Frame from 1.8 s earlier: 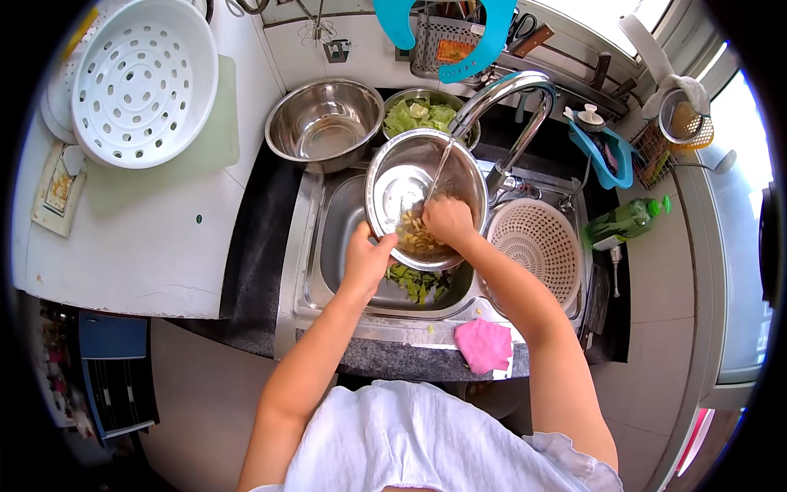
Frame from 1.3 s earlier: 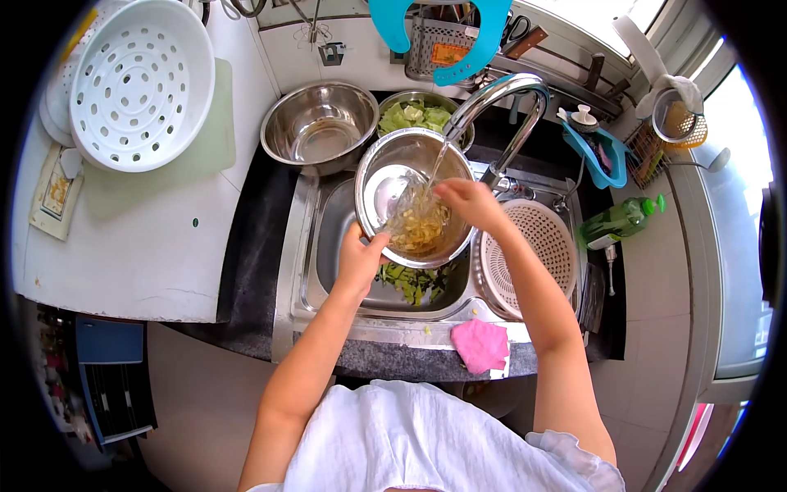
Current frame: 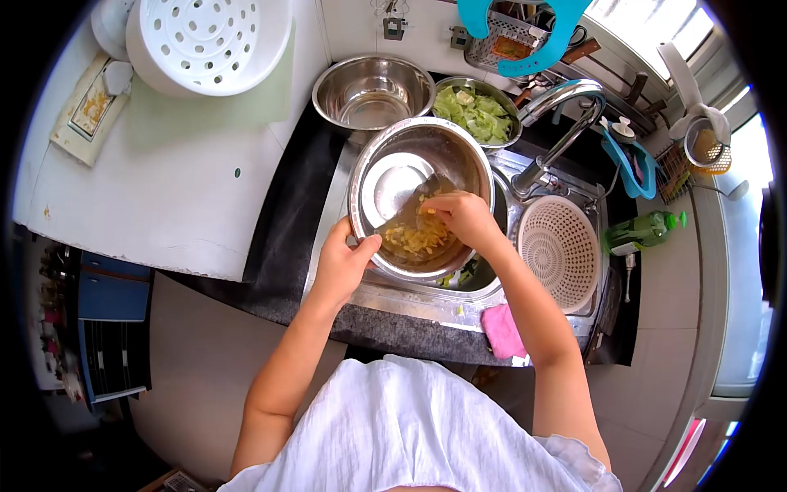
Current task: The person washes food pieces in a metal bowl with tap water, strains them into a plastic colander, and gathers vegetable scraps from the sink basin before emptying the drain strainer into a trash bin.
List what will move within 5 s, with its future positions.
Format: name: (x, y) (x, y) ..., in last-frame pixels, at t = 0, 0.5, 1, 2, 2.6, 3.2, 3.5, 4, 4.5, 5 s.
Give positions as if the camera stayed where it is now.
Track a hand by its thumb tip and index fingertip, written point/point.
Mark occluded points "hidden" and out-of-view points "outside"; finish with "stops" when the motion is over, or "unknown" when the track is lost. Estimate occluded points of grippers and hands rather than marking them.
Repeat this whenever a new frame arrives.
stainless steel bowl with yellow food pieces: (422, 198) (397, 201) (399, 204) (397, 199) (403, 202) (402, 203) (394, 196) (397, 202) stops
left hand: (378, 236)/(375, 224) (356, 241)/(355, 231) (359, 246)/(358, 230) (357, 239)/(354, 225) (363, 242)/(362, 224) (365, 240)/(362, 232) (355, 236)/(351, 229) (360, 241)/(356, 229) (363, 241)/(360, 228) (363, 239)/(360, 236)
right hand: (439, 211)/(430, 206) (498, 229)/(493, 217) (390, 236)/(383, 224) (385, 235)/(372, 221) (405, 217)/(400, 218) (460, 212)/(457, 211) (492, 236)/(493, 223) (387, 249)/(374, 239) (419, 218)/(409, 216) (465, 190)/(455, 187)

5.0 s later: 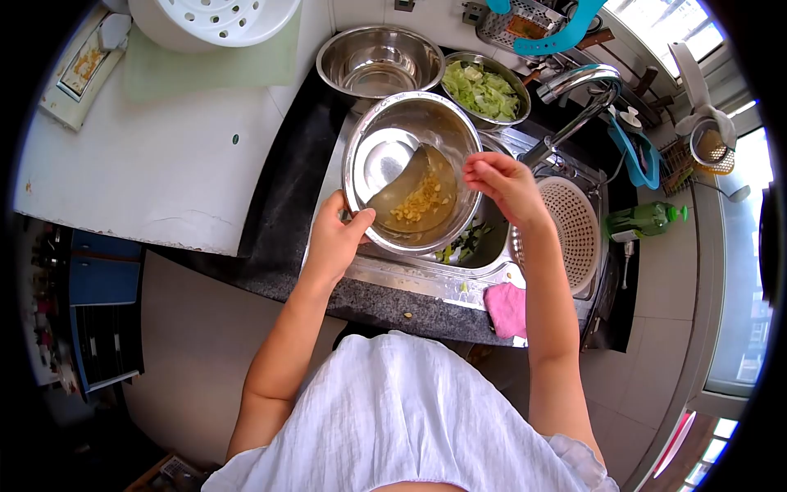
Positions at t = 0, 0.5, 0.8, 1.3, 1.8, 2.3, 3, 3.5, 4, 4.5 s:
stainless steel bowl with yellow food pieces: (413, 173) (400, 173) (406, 176) (395, 173) (394, 175) (397, 179) (408, 185) (394, 181) stops
left hand: (374, 209)/(369, 206) (358, 213)/(354, 203) (366, 216)/(362, 201) (354, 211)/(349, 203) (352, 216)/(349, 209) (358, 217)/(355, 210) (365, 226)/(361, 209) (356, 223)/(350, 218) (349, 221)/(343, 212) (352, 224)/(348, 216)
right hand: (480, 163)/(469, 159) (434, 211)/(427, 192) (426, 205)/(423, 201) (485, 215)/(493, 203) (417, 235)/(410, 224) (408, 324)/(404, 320) (409, 243)/(407, 239) (496, 194)/(496, 185) (387, 201)/(378, 194) (497, 202)/(495, 190)

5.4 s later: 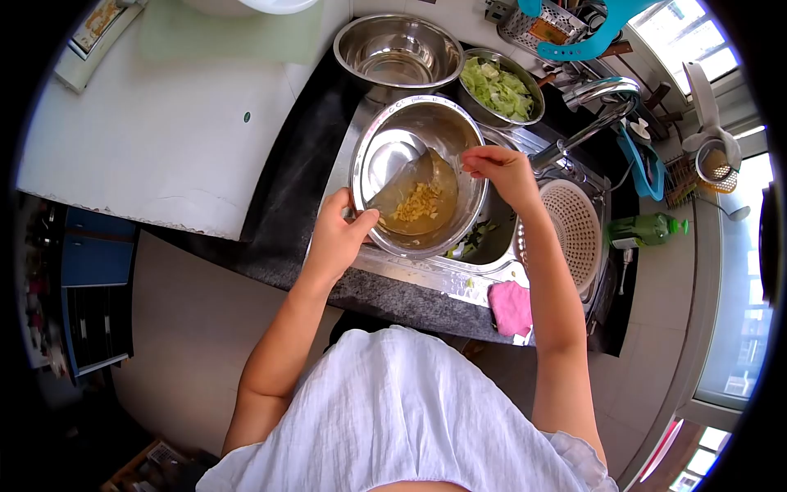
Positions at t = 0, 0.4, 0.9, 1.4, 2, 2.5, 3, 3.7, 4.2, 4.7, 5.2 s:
stainless steel bowl with yellow food pieces: (419, 176) (413, 172) (421, 181) (413, 177) (421, 181) (416, 174) (425, 179) (420, 176) (434, 188) stops
left hand: (376, 211)/(373, 204) (369, 210)/(364, 205) (377, 214)/(373, 209) (370, 214)/(365, 211) (374, 220)/(370, 205) (372, 213)/(367, 204) (378, 216)/(374, 199) (379, 212)/(374, 206) (392, 220)/(389, 207) stops
right hand: (471, 158)/(465, 153) (504, 203)/(501, 193) (449, 213)/(442, 207) (493, 184)/(493, 174) (443, 173)/(440, 166) (465, 196)/(463, 181) (434, 196)/(428, 190) (431, 190)/(434, 182) (402, 207)/(403, 209) (422, 204)/(435, 195) (407, 193)/(407, 207)

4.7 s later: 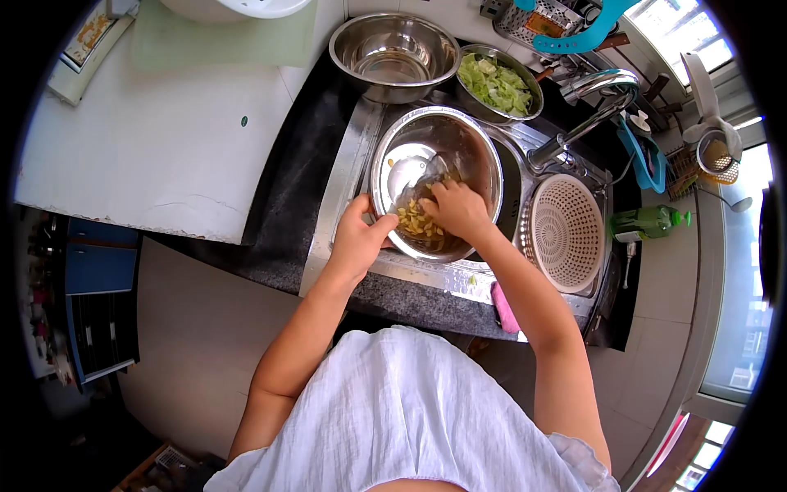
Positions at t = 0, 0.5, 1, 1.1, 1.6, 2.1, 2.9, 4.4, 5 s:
stainless steel bowl with yellow food pieces: (437, 184) (436, 185) (431, 214) (430, 217) (435, 228) (440, 231) (445, 233) stops
left hand: (396, 216)/(392, 206) (396, 221)/(393, 206) (393, 243)/(389, 233) (393, 248)/(389, 238) (394, 260)/(391, 253) (396, 263)/(387, 250) (403, 267)/(395, 252) (405, 267)/(396, 252) (410, 266)/(402, 254)
right hand: (423, 203)/(435, 193) (406, 192)/(407, 206) (422, 227)/(431, 217) (415, 248)/(424, 237) (414, 224)/(421, 232) (409, 264)/(418, 258) (420, 261)/(430, 252) (437, 207)/(446, 212) (408, 264)/(415, 265)

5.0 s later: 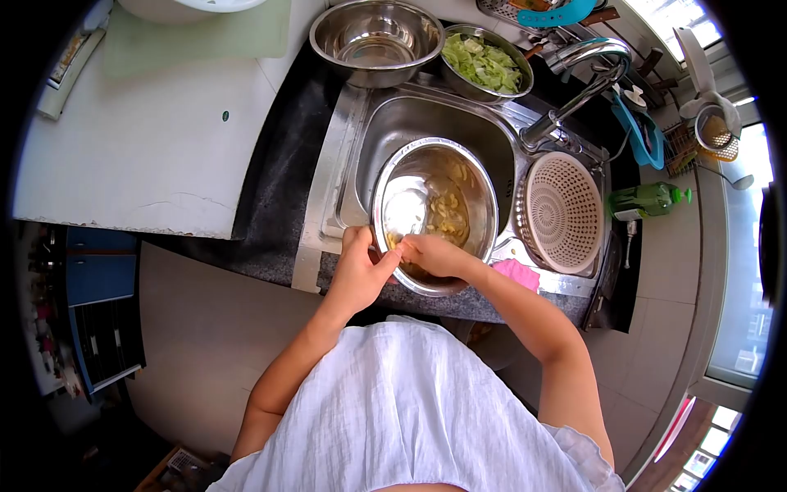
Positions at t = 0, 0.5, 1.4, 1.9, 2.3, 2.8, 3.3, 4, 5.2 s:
stainless steel bowl with yellow food pieces: (435, 216) (434, 215) (437, 220) (440, 224) (442, 225) (446, 232) (437, 225) (392, 189) (387, 189)
left hand: (398, 250)/(389, 238) (399, 250)/(390, 237) (402, 253)/(393, 241) (399, 258)/(392, 246) (403, 257)/(394, 244) (397, 260)/(389, 246) (386, 244)/(386, 231) (332, 223)/(325, 213) (332, 218)/(322, 215)
right hand: (399, 249)/(406, 250) (422, 220)/(432, 211) (429, 233)/(439, 222) (411, 227)/(419, 234) (437, 234)/(442, 223) (430, 259)/(433, 256) (455, 231)/(441, 225) (490, 193)/(494, 182) (486, 157)/(479, 152)

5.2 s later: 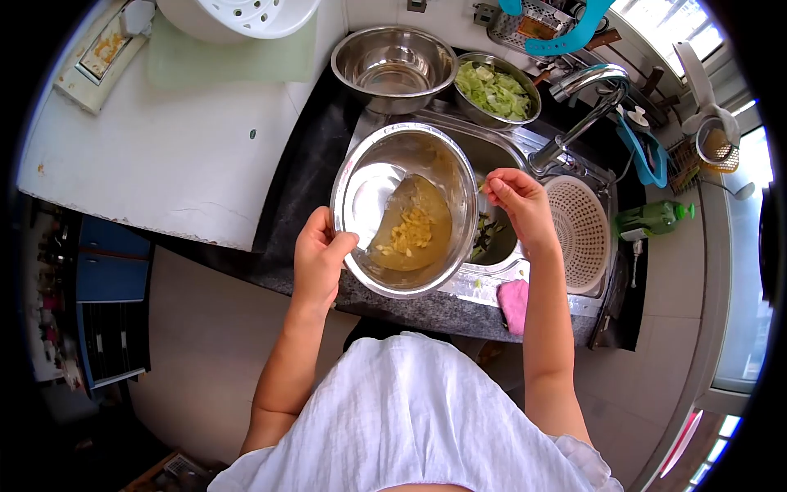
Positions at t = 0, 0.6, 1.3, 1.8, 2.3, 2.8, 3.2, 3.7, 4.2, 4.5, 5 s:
stainless steel bowl with yellow food pieces: (405, 209) (389, 203) (412, 202) (421, 206) (434, 210) (457, 216) (488, 222) (563, 265) (608, 307) (614, 311) (622, 297)
left hand: (354, 234)/(345, 231) (340, 228)/(329, 227) (365, 229)/(356, 224) (377, 226)/(369, 219) (388, 227)/(380, 220) (397, 223)/(398, 202) (438, 206)/(429, 182) (521, 241)/(531, 219) (588, 284)/(594, 263) (606, 289)/(608, 270) (614, 281)/(615, 263)
right hand: (495, 181)/(489, 176) (494, 206)/(495, 187) (424, 229)/(414, 218) (423, 252)/(414, 237) (447, 220)/(429, 211) (428, 258)/(420, 255) (471, 232)/(477, 224) (580, 280)/(573, 276) (653, 354)/(659, 345) (683, 453)/(688, 451) (674, 462)/(676, 459)

